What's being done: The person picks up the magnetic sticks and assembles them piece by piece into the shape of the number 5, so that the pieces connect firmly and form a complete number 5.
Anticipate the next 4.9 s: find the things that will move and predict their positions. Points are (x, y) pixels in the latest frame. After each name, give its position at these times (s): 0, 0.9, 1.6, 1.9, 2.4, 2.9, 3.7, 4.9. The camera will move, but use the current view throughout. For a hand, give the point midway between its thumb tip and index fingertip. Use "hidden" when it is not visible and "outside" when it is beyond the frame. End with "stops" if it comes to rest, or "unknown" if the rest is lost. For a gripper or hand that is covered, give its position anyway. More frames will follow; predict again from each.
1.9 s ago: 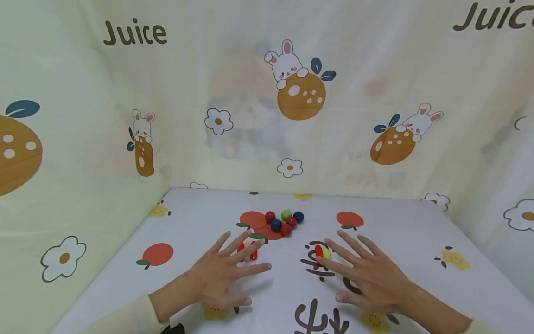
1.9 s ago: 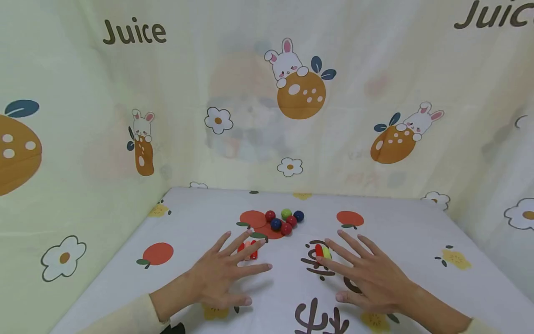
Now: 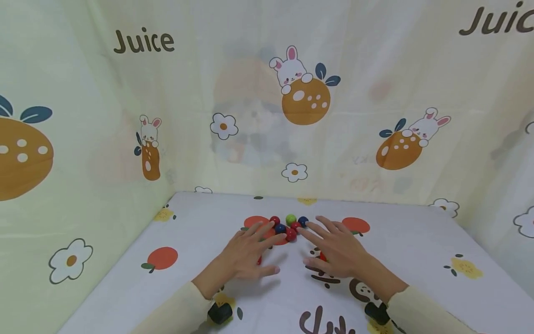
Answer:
red magnetic ball: (290, 235) (290, 235) (290, 235) (289, 234) (290, 234) (292, 234) (302, 253) (304, 264)
left hand: (291, 248) (286, 233) (283, 239) (280, 243) (274, 247) (271, 252) stops
right hand: (309, 242) (300, 230) (295, 233) (296, 236) (297, 235) (300, 237) (309, 254) (311, 264)

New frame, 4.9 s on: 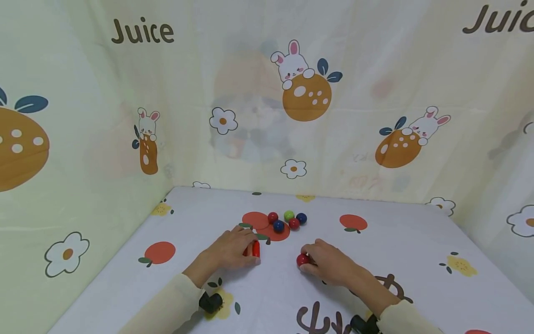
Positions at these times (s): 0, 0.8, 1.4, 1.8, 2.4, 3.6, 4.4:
red magnetic stick: (256, 250) (267, 246) (275, 249) (279, 250) (289, 256) stops
left hand: (268, 249) (278, 247) (286, 249) (290, 251) (296, 256) (300, 258) (292, 228)

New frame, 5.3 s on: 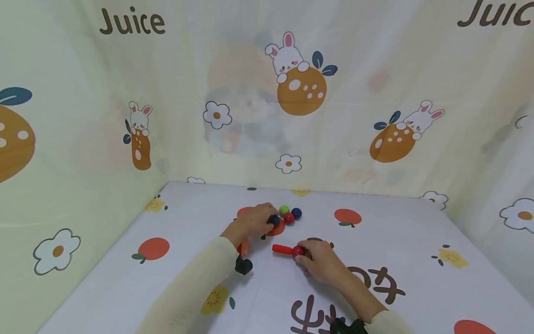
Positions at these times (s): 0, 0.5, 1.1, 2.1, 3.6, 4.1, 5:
blue magnetic ball: (274, 221) (273, 222) (270, 226) (269, 242) (267, 245) stops
left hand: (286, 220) (286, 222) (283, 226) (281, 240) (279, 243) (271, 233) (260, 247)

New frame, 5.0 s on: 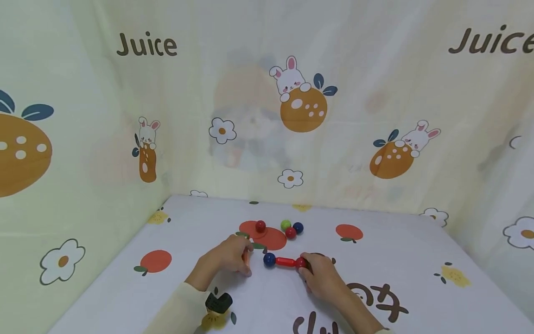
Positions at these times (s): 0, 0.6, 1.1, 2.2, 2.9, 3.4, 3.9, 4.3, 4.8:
pink magnetic stick: (247, 259) (249, 262) (258, 268) (270, 274) (265, 272) (266, 277) stops
left hand: (262, 260) (263, 258) (270, 266) (278, 272) (276, 270) (277, 271) (277, 267) (271, 239) (269, 223)

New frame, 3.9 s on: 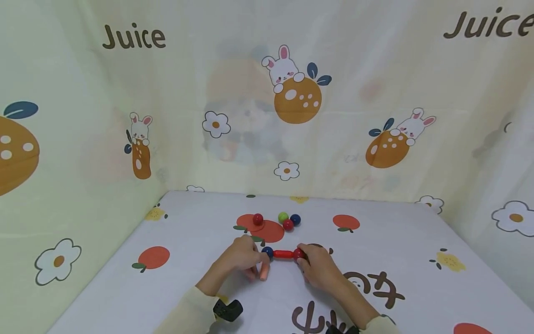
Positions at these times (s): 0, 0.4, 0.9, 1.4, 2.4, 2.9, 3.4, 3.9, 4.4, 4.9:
red magnetic ball: (258, 219) (258, 219) (258, 219) (258, 219) (257, 222) (260, 232) (267, 261) (266, 271) stops
left hand: (274, 259) (268, 232) (266, 217) (271, 216) (270, 218) (274, 232) (279, 260) (277, 270) (275, 275) (277, 275)

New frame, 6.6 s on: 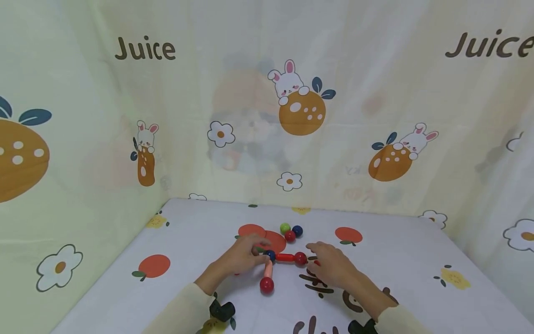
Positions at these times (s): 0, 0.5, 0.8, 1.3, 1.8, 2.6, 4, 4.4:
red magnetic stick: hidden (318, 267) (318, 267) (317, 271) (312, 270) (309, 265) (282, 284) (282, 284)
right hand: (314, 254) (320, 261) (320, 269) (319, 271) (314, 269) (307, 264) (283, 280) (283, 282)

